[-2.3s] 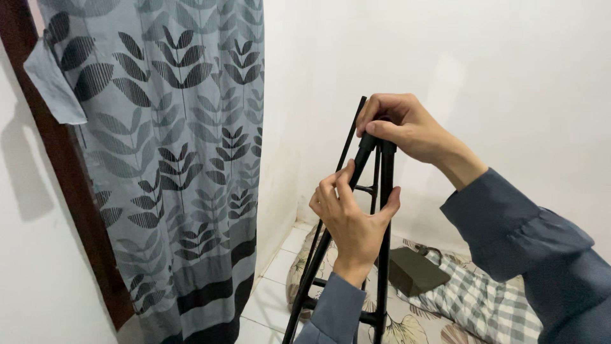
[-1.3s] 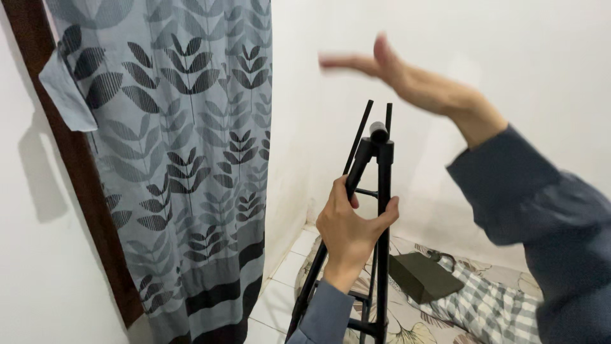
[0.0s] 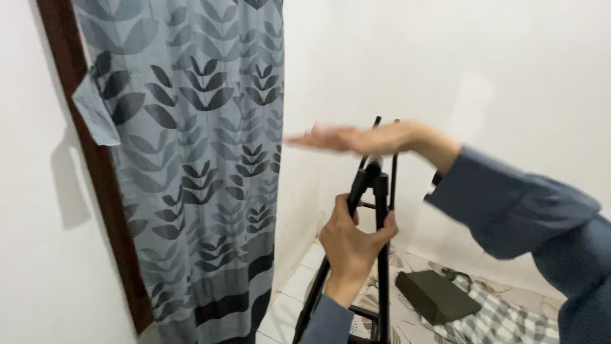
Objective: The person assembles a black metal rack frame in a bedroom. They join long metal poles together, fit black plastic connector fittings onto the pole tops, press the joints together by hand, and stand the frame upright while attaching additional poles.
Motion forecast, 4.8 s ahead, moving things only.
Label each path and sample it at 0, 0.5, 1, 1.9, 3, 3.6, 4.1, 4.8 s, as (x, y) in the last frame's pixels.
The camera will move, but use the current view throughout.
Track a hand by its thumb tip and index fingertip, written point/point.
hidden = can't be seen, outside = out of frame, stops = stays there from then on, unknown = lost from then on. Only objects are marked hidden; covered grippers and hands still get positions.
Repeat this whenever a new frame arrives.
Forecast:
black metal rack frame: (351, 282) (359, 288) (361, 289) (348, 316) (339, 323) (349, 319) (363, 315) (356, 321)
black plastic three-way connector: (372, 176) (372, 176) (376, 182) (372, 188) (372, 182) (389, 177) (388, 177) (375, 176)
left hand: (393, 215)/(359, 206) (392, 215)/(361, 208) (342, 218)/(352, 235) (332, 239)/(337, 263) (249, 270)/(278, 259) (309, 286)/(321, 271) (359, 257)/(355, 255) (343, 265)/(339, 268)
right hand: (331, 130)/(300, 129) (345, 142)/(318, 122) (397, 239)/(369, 250) (368, 262)/(371, 281) outside/(460, 310) (402, 319)/(383, 292) (388, 258)/(377, 262) (374, 283)/(370, 291)

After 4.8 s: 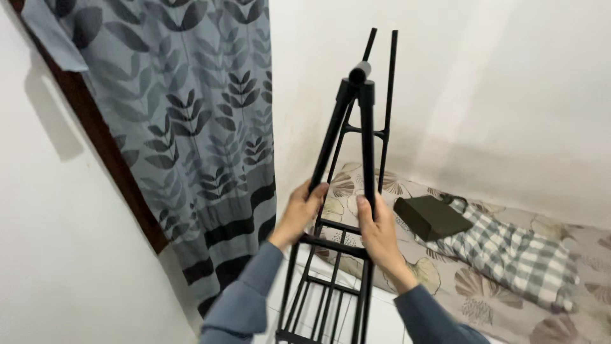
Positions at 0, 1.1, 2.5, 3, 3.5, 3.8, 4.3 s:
black metal rack frame: (342, 227) (342, 250) (344, 229) (366, 209) (336, 200) stops
black plastic three-way connector: (357, 86) (423, 109) (351, 91) hidden hidden hidden hidden
left hand: (327, 179)/(326, 184) (346, 247)/(340, 256) (304, 234)/(286, 185) (390, 163)/(308, 108) (213, 281)/(139, 265) outside outside
right hand: (358, 192)/(355, 201) (366, 268)/(373, 274) (394, 228)/(392, 191) unknown

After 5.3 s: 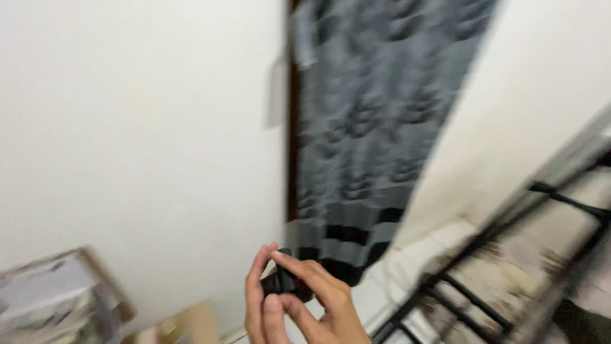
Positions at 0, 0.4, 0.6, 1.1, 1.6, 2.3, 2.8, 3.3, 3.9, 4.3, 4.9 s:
black metal rack frame: (496, 277) (496, 277) (496, 277) (496, 277) (594, 207) outside (601, 207) (603, 213) (600, 213) (602, 213) (561, 227)
black plastic three-way connector: (284, 279) outside outside outside outside outside outside outside outside outside outside
left hand: (269, 295)/(263, 253) (607, 318)/(582, 269) outside outside outside outside outside outside outside outside (546, 147)/(543, 152)
right hand: (284, 300)/(276, 260) outside outside outside outside outside outside outside outside outside outside

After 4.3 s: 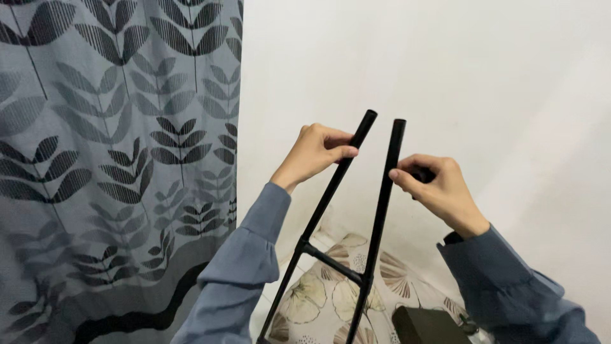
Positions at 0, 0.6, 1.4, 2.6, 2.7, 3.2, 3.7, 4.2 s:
black plastic three-way connector: (421, 176) (401, 241) (384, 270) hidden hidden (434, 115) (389, 108) (384, 112)
left hand: (353, 151)/(352, 139) (304, 178)/(316, 178) (302, 205)/(331, 214) (357, 198)/(331, 198) (368, 196)/(335, 177) (390, 170)/(346, 134) (393, 172)/(351, 136) (393, 173)/(352, 138)
right hand: (392, 175)/(394, 176) (374, 247)/(377, 229) (404, 251)/(391, 247) (357, 219)/(371, 229) (361, 228)/(372, 229) (448, 109)/(432, 97) (403, 100)/(391, 89) (396, 106)/(379, 97)

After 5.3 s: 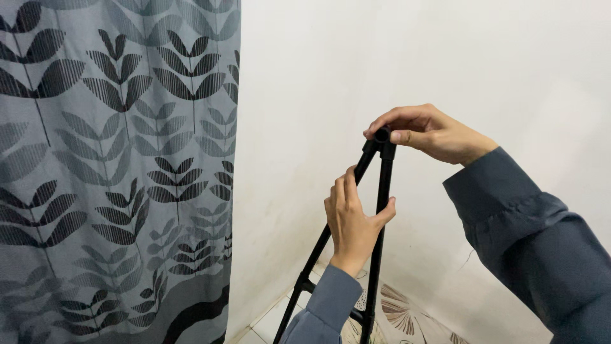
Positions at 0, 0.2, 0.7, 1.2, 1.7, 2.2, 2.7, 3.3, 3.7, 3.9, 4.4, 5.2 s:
black metal rack frame: (336, 298) (336, 298) (338, 296) (338, 298) (337, 298) (340, 297) (337, 296) (341, 298) (341, 294) (341, 295) (337, 291) (354, 306)
left hand: (393, 202)/(354, 168) (394, 203)/(353, 169) (393, 202)/(353, 167) (394, 203)/(354, 167) (392, 204)/(355, 168) (394, 205)/(351, 176) (395, 209)/(356, 187) (395, 204)/(352, 183) (393, 206)/(353, 185) (392, 202)/(353, 185) (391, 199)/(354, 182) (280, 300)/(240, 254)
right hand: (391, 139)/(374, 132) (399, 135)/(383, 126) (396, 135)/(384, 123) (393, 135)/(380, 125) (388, 147)/(373, 139) (407, 93)/(371, 77) (402, 10)/outside (341, 83)/(315, 77) (352, 32)/(300, 49) (321, 145)/(301, 143) (339, 109)/(306, 126) (385, 123)/(372, 143)

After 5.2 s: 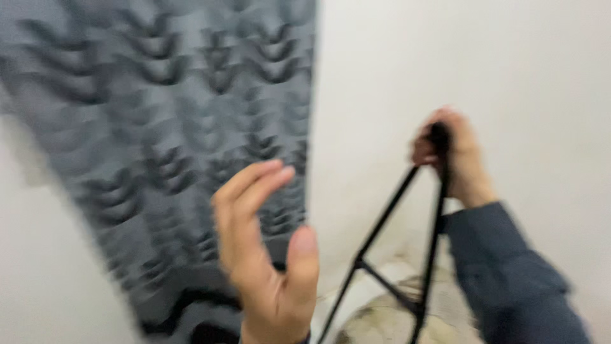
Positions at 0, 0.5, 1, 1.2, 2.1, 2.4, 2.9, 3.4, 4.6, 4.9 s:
black metal rack frame: (390, 285) (327, 320) outside outside outside outside (229, 332) outside outside outside
black plastic three-way connector: hidden outside outside outside outside outside (4, 263) (272, 263) (296, 311) (316, 301)
black plastic three-way connector: (437, 139) (403, 133) (375, 127) (423, 131) (420, 137) (413, 125) (305, 94) (238, 131) (197, 235) (206, 214)

